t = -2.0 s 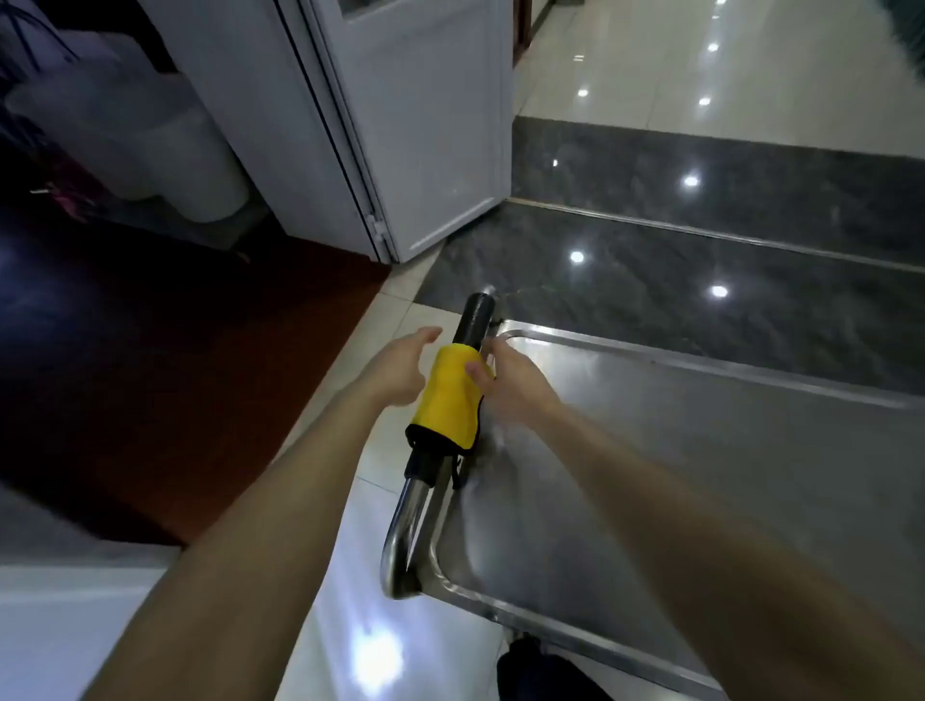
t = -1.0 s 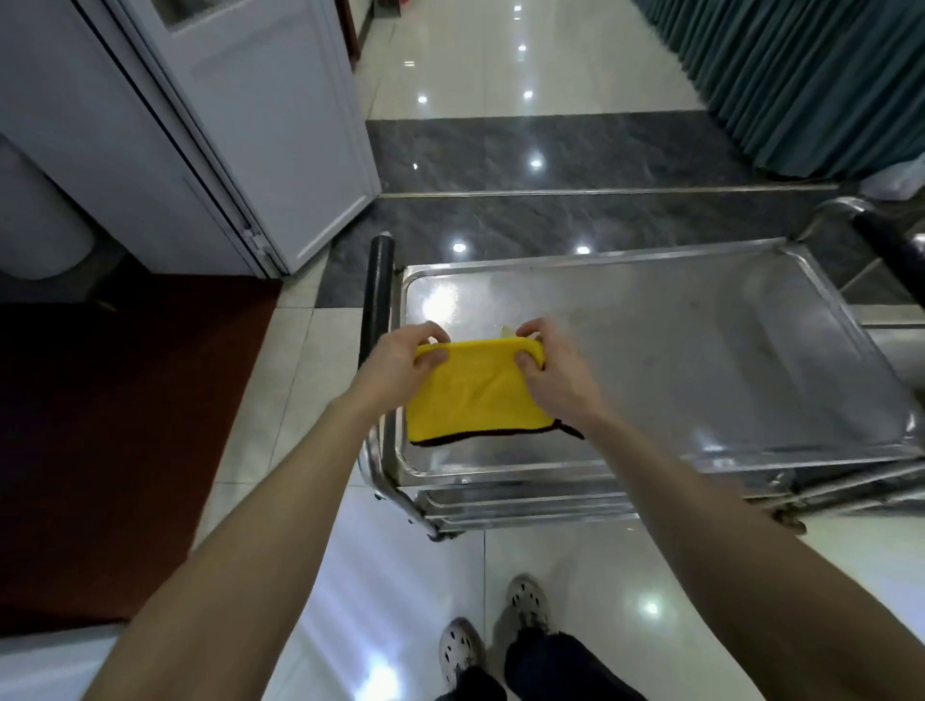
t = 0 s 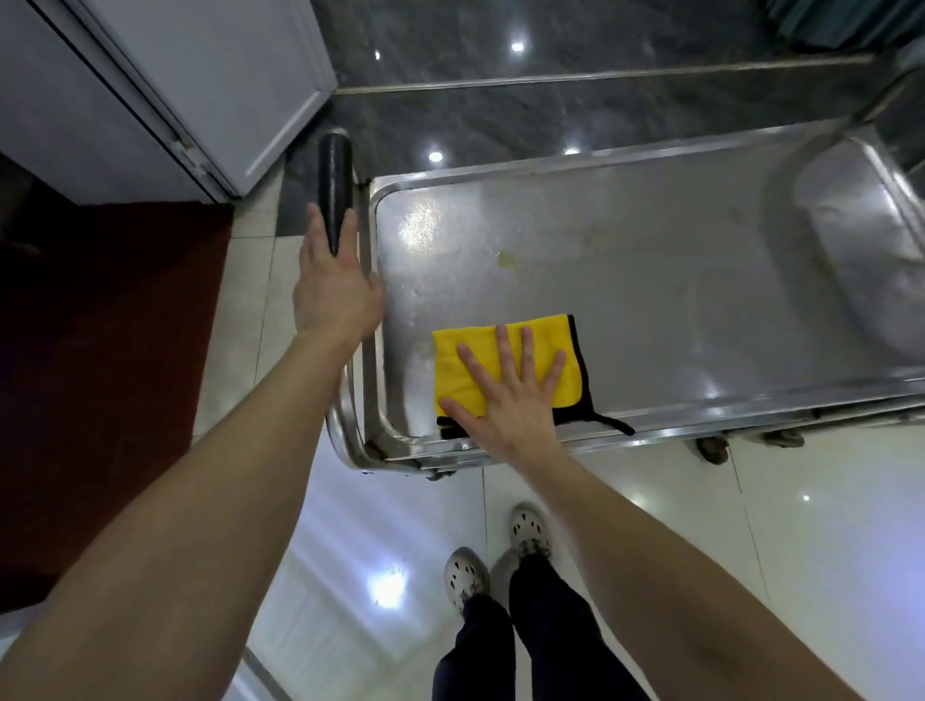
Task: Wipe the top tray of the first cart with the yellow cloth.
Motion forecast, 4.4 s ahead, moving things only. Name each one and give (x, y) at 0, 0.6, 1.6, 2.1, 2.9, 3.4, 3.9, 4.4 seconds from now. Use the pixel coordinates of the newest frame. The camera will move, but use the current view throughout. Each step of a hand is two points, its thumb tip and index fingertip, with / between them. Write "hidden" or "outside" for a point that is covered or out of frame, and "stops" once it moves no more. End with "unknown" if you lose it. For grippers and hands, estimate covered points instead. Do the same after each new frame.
yellow cloth with black trim: (507, 371) (597, 283) (484, 358) (491, 270) (437, 321) (527, 362) (460, 202) (438, 346)
left hand: (372, 276)/(344, 215) (360, 263)/(345, 220) (353, 257)/(345, 215) stops
right hand: (448, 400)/(469, 344) (541, 305)/(564, 256) (432, 396)/(447, 339) (439, 291)/(458, 248) (388, 346)/(395, 304) (477, 394)/(489, 344) (405, 218)/(424, 186) (386, 376)/(394, 331)

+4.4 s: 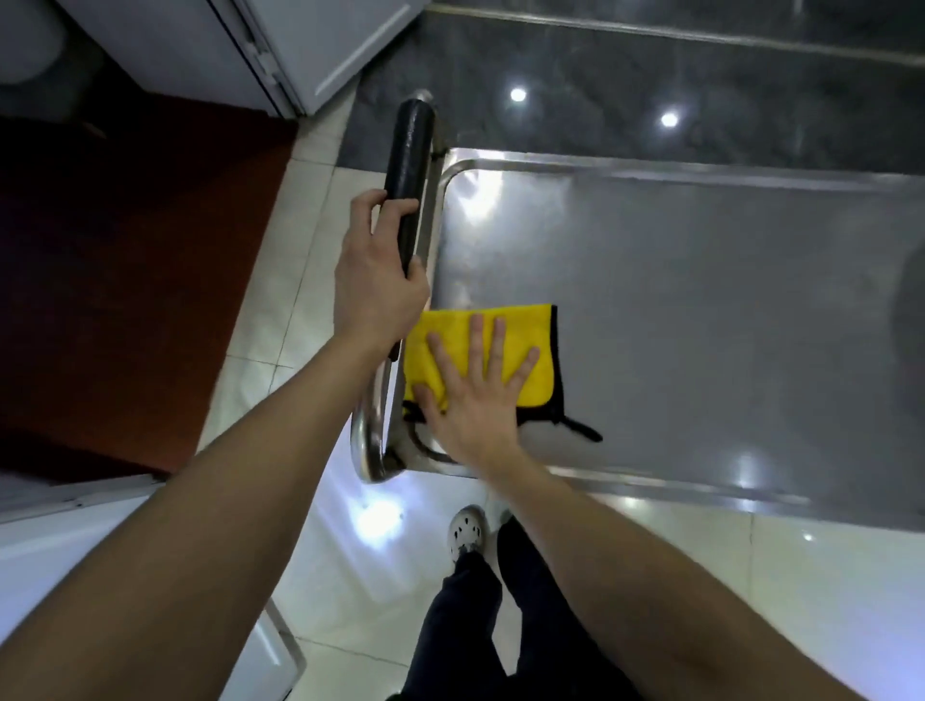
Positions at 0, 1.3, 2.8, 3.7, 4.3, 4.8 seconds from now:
yellow cloth with black trim: (483, 363) (673, 214) outside (781, 236) outside (863, 365)
left hand: (415, 261)/(415, 208) (539, 389)/(557, 275) (731, 429)/(718, 316) (736, 413)/(724, 297) (739, 418)/(725, 305) (735, 426)/(722, 312)
right hand: (422, 383)/(440, 335) (610, 225)/(637, 182) (867, 453)/(902, 392) (721, 255)/(733, 211) outside (830, 411)/(818, 356)

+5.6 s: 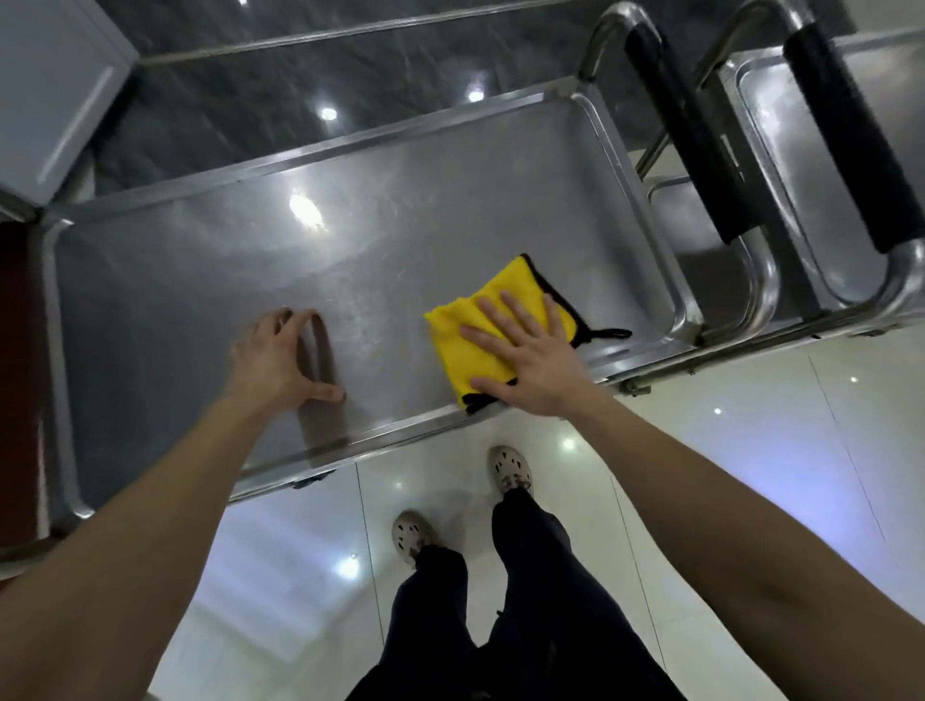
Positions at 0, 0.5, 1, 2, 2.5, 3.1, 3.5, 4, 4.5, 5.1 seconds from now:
yellow cloth with black trim: (502, 331) (427, 304) (424, 178) (371, 339) (206, 341) (225, 459) (234, 446) (118, 387) (88, 453) (128, 497)
left hand: (349, 402)/(314, 313) (277, 430)/(234, 341) (281, 419)/(223, 331) (254, 446)/(168, 384) (224, 493)/(114, 446) (153, 555)/(133, 504) outside outside outside (75, 484)/(91, 457)
right hand: (477, 378)/(470, 323) (374, 344)/(384, 291) (378, 208)/(393, 167) (330, 387)/(336, 332) (169, 403)/(164, 349) (224, 536)/(201, 472) (178, 485)/(223, 406) (59, 433)/(90, 353) (112, 457)/(81, 418) (164, 450)/(155, 464)

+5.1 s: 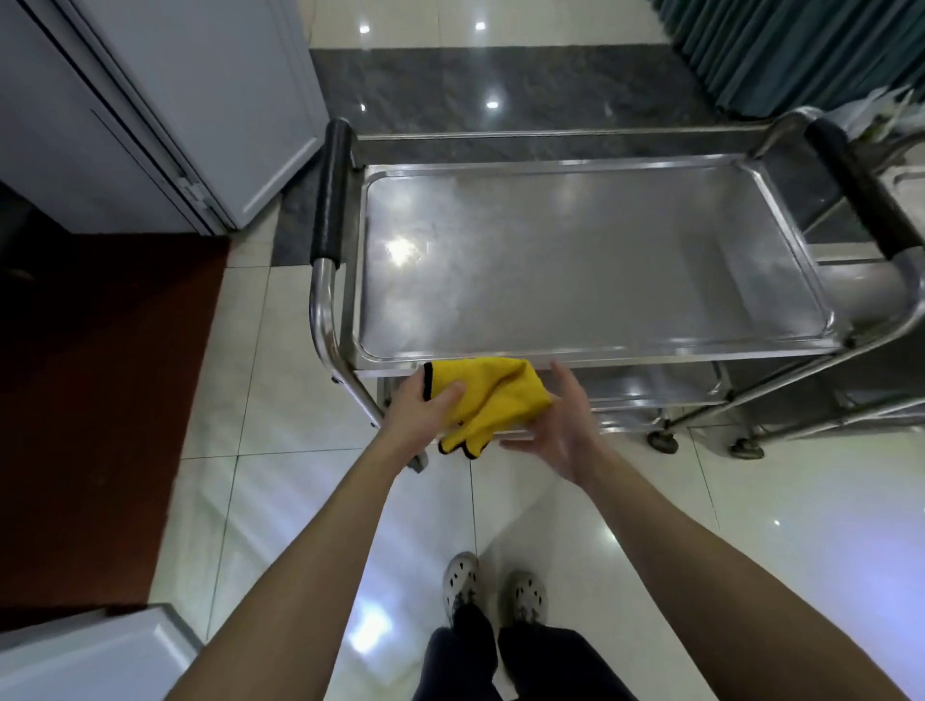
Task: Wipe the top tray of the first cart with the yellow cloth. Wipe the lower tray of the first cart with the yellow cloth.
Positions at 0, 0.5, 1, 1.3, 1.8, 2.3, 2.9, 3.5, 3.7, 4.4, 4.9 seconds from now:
yellow cloth with black trim: (486, 400) (478, 460) (466, 433) (458, 384) (461, 383) (489, 342) (419, 377) (554, 359) (544, 341) (456, 338) (492, 331)
left hand: (459, 380)/(456, 369) (438, 433)/(411, 424) (431, 425)/(434, 413) (427, 397)/(425, 384) (371, 379)/(371, 393) (366, 374)/(366, 399) (367, 382)/(367, 400) stops
right hand: (538, 362)/(497, 383) (525, 434)/(525, 433) (506, 421)/(495, 415) (475, 390)/(484, 382) (436, 395)/(447, 361) (458, 347)/(482, 319) (397, 392)/(403, 363) (527, 365)/(545, 338) (514, 345)/(534, 320) (434, 350)/(446, 321) (464, 338)/(482, 314)

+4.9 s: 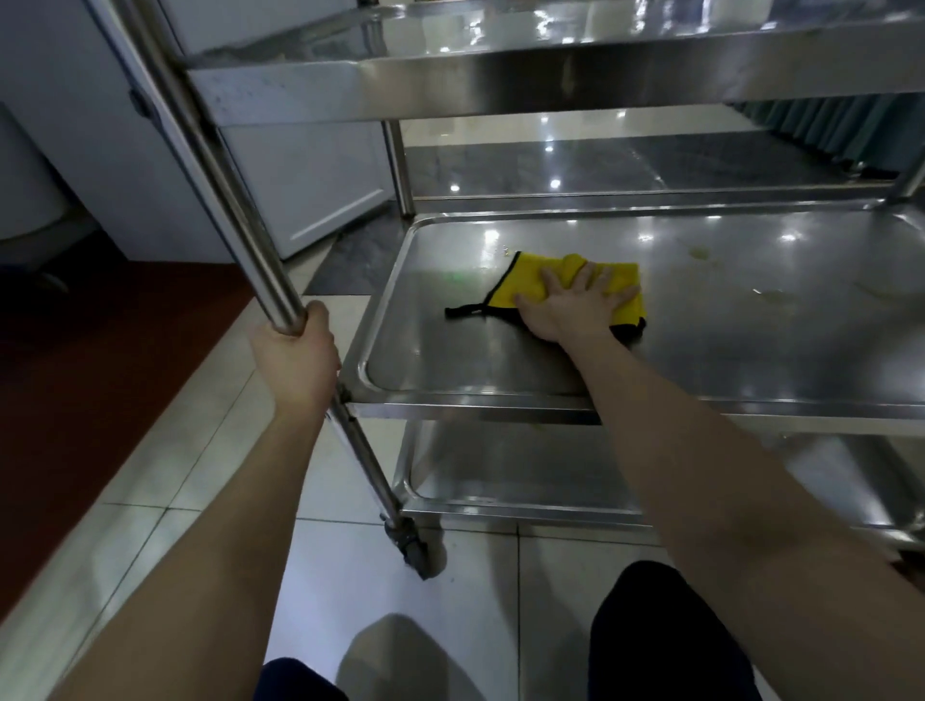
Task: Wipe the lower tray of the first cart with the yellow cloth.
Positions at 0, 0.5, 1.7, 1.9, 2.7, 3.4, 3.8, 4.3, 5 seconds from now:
yellow cloth with black trim: (569, 293) (446, 347) (680, 317) (628, 309) (610, 306) (640, 332) (804, 333) (779, 329) (869, 288)
left hand: (317, 313)/(313, 336) (320, 308)/(318, 336) (542, 339)/(532, 337) (533, 332)/(526, 329) (527, 322)/(519, 327) (526, 322)/(515, 322) (521, 313)/(509, 316) (669, 309)/(646, 317) (677, 314)/(651, 324)
right hand: (518, 296)/(551, 271) (405, 363)/(423, 325) (627, 323)/(646, 289) (579, 319)/(599, 284) (556, 320)/(581, 284) (600, 346)/(609, 304) (756, 343)/(760, 302) (734, 338)/(735, 299) (805, 289)/(827, 262)

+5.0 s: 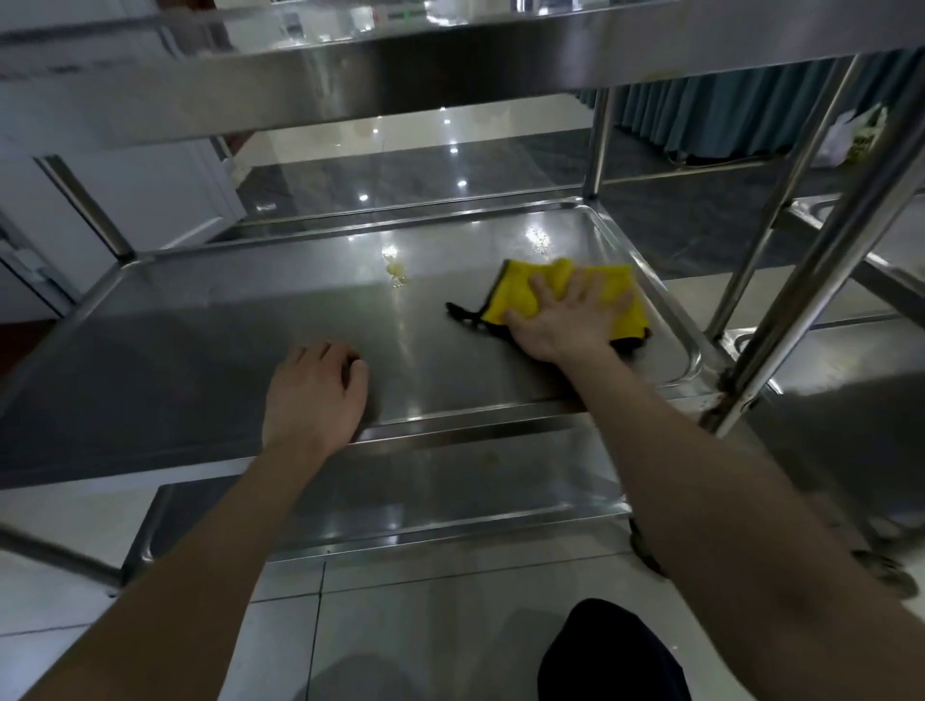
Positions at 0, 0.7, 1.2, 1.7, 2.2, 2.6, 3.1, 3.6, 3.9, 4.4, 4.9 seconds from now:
yellow cloth with black trim: (568, 301) (626, 332) (463, 366) (560, 298) (459, 385) (393, 405) (335, 346) (229, 414) (205, 400) (73, 383) outside
left hand: (350, 361)/(347, 370) (342, 360)/(341, 367) (344, 364)/(343, 367) (350, 363)/(347, 368) (325, 353)/(327, 355) (208, 365)/(219, 366) (144, 387)/(143, 356) (31, 407)/(44, 388) outside outside outside
right hand: (507, 310)/(540, 276) (575, 344)/(590, 303) (417, 395)/(429, 343) (500, 309)/(531, 273) (414, 424)/(419, 365) (334, 449)/(356, 381) (259, 363)/(314, 315) (169, 439)/(205, 387) (133, 428)/(188, 371) outside/(41, 369) outside

